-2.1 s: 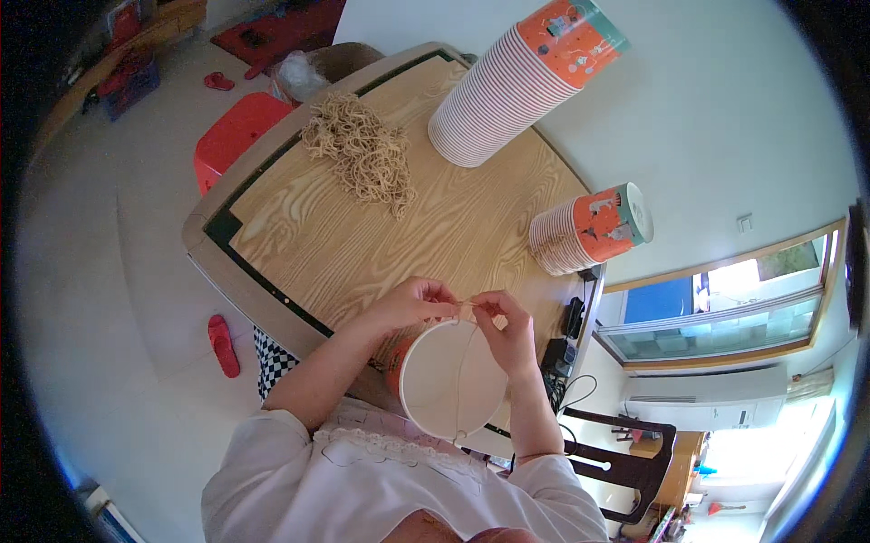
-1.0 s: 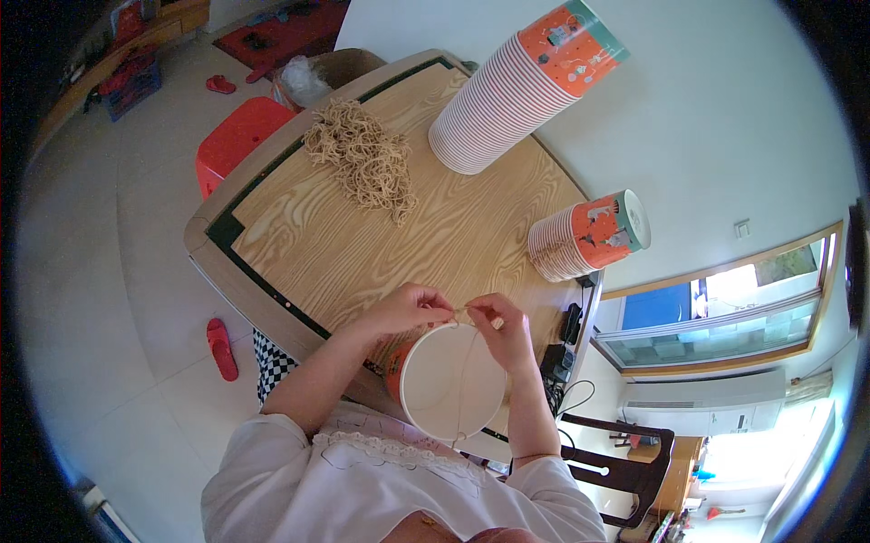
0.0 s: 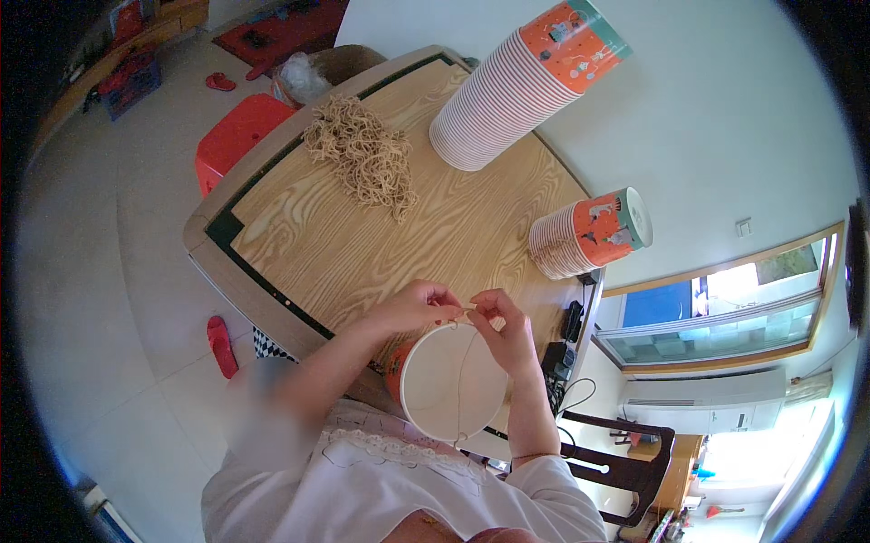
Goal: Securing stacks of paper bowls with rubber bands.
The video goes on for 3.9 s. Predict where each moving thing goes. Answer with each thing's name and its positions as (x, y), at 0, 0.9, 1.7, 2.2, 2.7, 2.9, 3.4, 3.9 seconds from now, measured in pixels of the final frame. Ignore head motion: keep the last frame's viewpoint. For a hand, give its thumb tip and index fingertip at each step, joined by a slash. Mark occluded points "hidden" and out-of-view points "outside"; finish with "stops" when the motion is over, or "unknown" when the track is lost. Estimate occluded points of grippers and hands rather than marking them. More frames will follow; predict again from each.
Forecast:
orange paper bucket: (450, 379) (449, 383) (425, 339) (458, 267) (659, 206) (670, 207) (613, 227) (616, 225)
piece of tan twine: (466, 353) (478, 359) (385, 287) (463, 272) hidden hidden hidden hidden
left hand: (458, 314)/(457, 312) (453, 333)/(451, 324) (388, 298)/(387, 284) (417, 284)/(423, 258) (608, 204)/(624, 183) (627, 197)/(643, 178) (569, 223)/(586, 206) (560, 150)/(573, 136)
right hand: (473, 313)/(478, 301) (487, 320)/(490, 312) (483, 333)/(480, 317) (509, 306)/(505, 280) (670, 262)/(687, 240) (669, 258)/(690, 238) (608, 278)/(623, 260) (668, 183)/(677, 162)

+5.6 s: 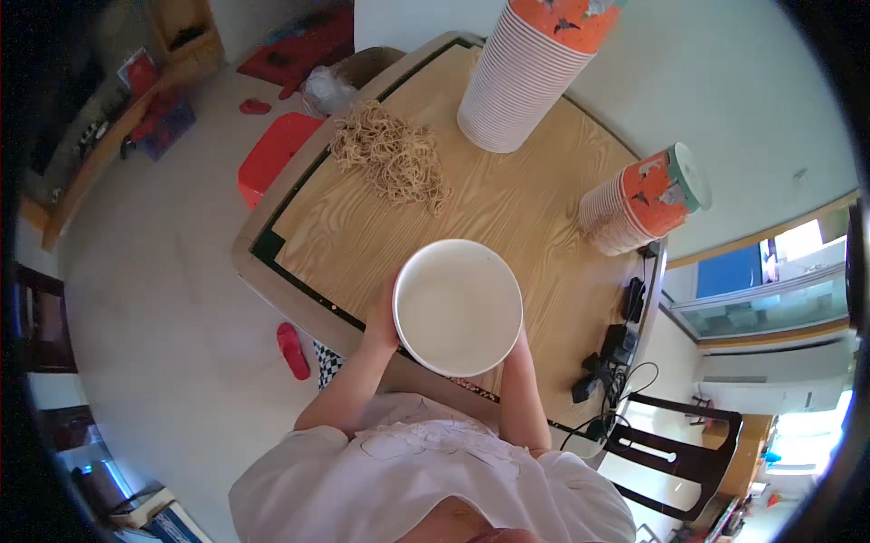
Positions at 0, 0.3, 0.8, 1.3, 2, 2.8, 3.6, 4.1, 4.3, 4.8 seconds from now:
orange paper bucket: (458, 308) (461, 313) (454, 311) (450, 305) (477, 310) (477, 310) (458, 304) (457, 304) (458, 305) (474, 310)
piece of tan twine: hidden hidden hidden (353, 19) (450, 307) (489, 297) (509, 284) (513, 283) (515, 280) (528, 285)
left hand: (396, 272)/(421, 270) (416, 218)/(419, 221) (444, 141)/(439, 140) outside (441, 310)/(444, 301) (484, 305)/(483, 299) (505, 291)/(501, 285) (507, 289)/(504, 285) (510, 286)/(506, 282) (520, 284)/(517, 284)
right hand: (490, 292)/(486, 287) (501, 289)/(503, 283) (500, 288)/(505, 283) (500, 288)/(505, 283) (505, 340)/(519, 314) (504, 301)/(508, 297) (520, 290)/(516, 279) (521, 288)/(516, 276) (526, 290)/(522, 275) (540, 289)/(545, 282)

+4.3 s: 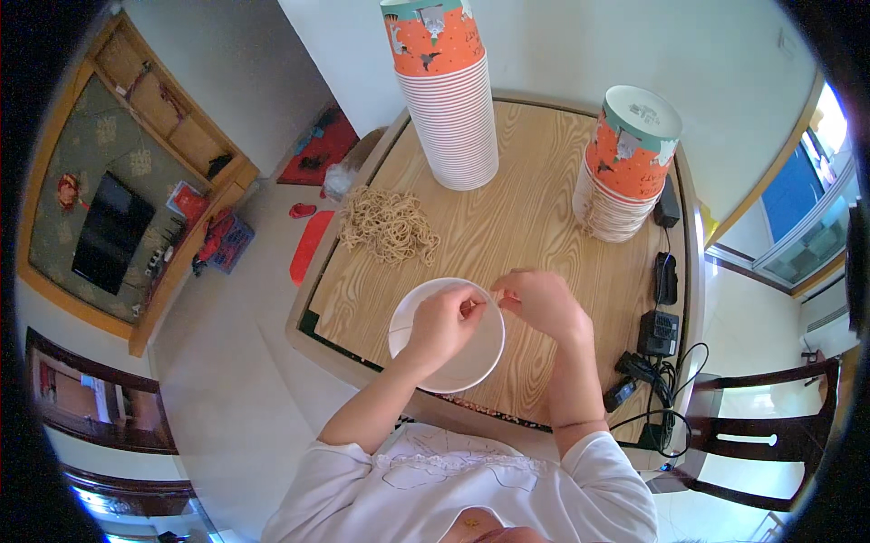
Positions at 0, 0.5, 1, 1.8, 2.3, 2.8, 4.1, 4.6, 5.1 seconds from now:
piece of tan twine: (489, 300) (479, 301) (478, 305) (490, 304) (488, 300) (486, 297) (474, 291) (477, 288) (491, 293)
right hand: (506, 306)/(500, 293) (489, 302)/(490, 294) (506, 295)/(508, 291) (501, 305)/(500, 299) (499, 302)/(498, 295) (500, 301)/(491, 291) (488, 294)/(485, 286) (488, 289)/(490, 287) (504, 296)/(501, 289)

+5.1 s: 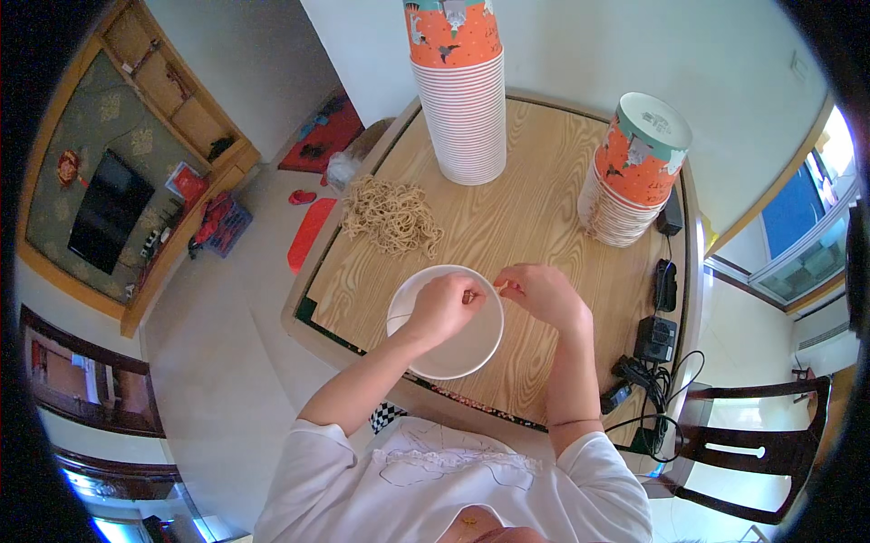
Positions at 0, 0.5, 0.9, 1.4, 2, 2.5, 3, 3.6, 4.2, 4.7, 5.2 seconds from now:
orange paper bucket: (446, 323) (444, 323) (445, 323) (450, 342) (496, 356) (514, 308) (509, 309) (504, 304) (508, 307) (503, 300) (506, 299)
piece of tan twine: (495, 289) (495, 289) (492, 287) (482, 283) (497, 283) (507, 245) (508, 248) (502, 252) (511, 252) (508, 249) (515, 247)
left hand: (481, 299)/(476, 296) (480, 299)/(475, 294) (483, 296)/(478, 291) (464, 293)/(461, 285) (494, 284)/(499, 284) (504, 244)/(507, 249) (504, 243)/(508, 250) (484, 250)/(489, 253) (498, 258)/(508, 249) (498, 248)/(497, 253) (501, 254)/(511, 246)

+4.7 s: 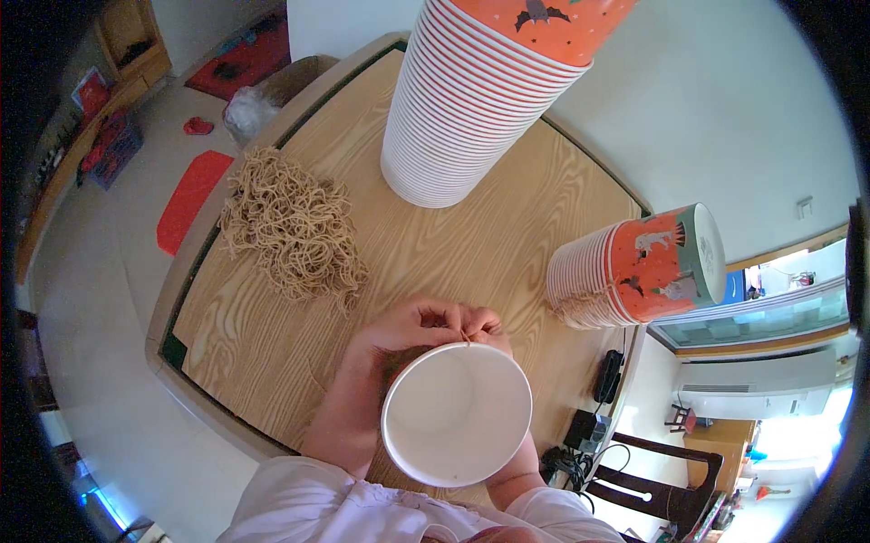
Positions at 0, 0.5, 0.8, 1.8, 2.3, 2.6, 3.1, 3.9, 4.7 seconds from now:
left hand: (459, 342)/(454, 345) (460, 349)/(474, 336) (449, 348)/(466, 334) (457, 330)/(475, 330) (469, 343)/(475, 335) (469, 342)/(474, 334) (468, 337)/(473, 332) (452, 323)/(452, 317) (464, 335)/(469, 321)
right hand: (472, 332)/(468, 333) (481, 334)/(488, 330) (481, 323)/(480, 314) (485, 346)/(487, 334) (488, 342)/(491, 330) (482, 342)/(481, 324) (481, 343)/(479, 325) (477, 361)/(475, 351) (495, 337)/(499, 328)

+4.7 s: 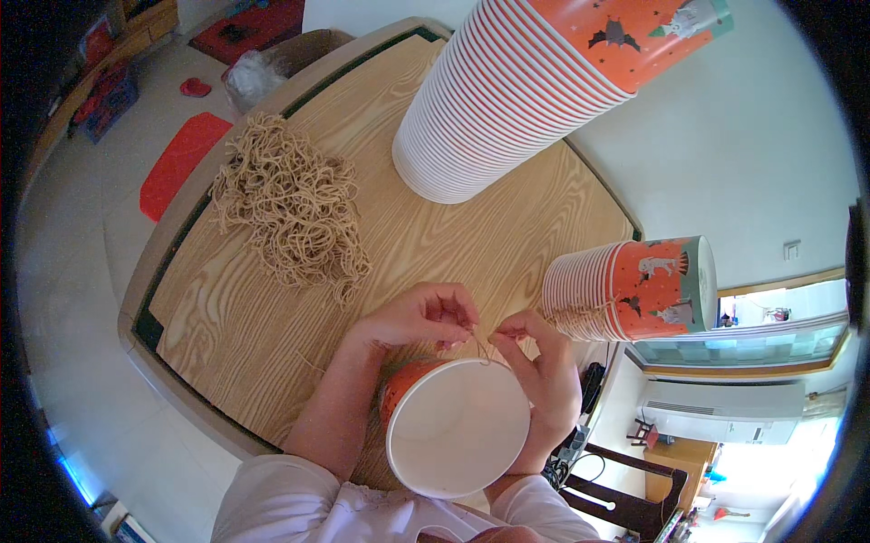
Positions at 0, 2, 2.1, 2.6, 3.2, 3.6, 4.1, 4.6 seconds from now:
left hand: (466, 338)/(471, 323) (470, 332)/(475, 319) (474, 320)/(480, 312) (471, 330)/(478, 321) (471, 340)/(472, 326) (473, 336)/(476, 325) (469, 326)/(469, 317) (474, 323)/(480, 312)

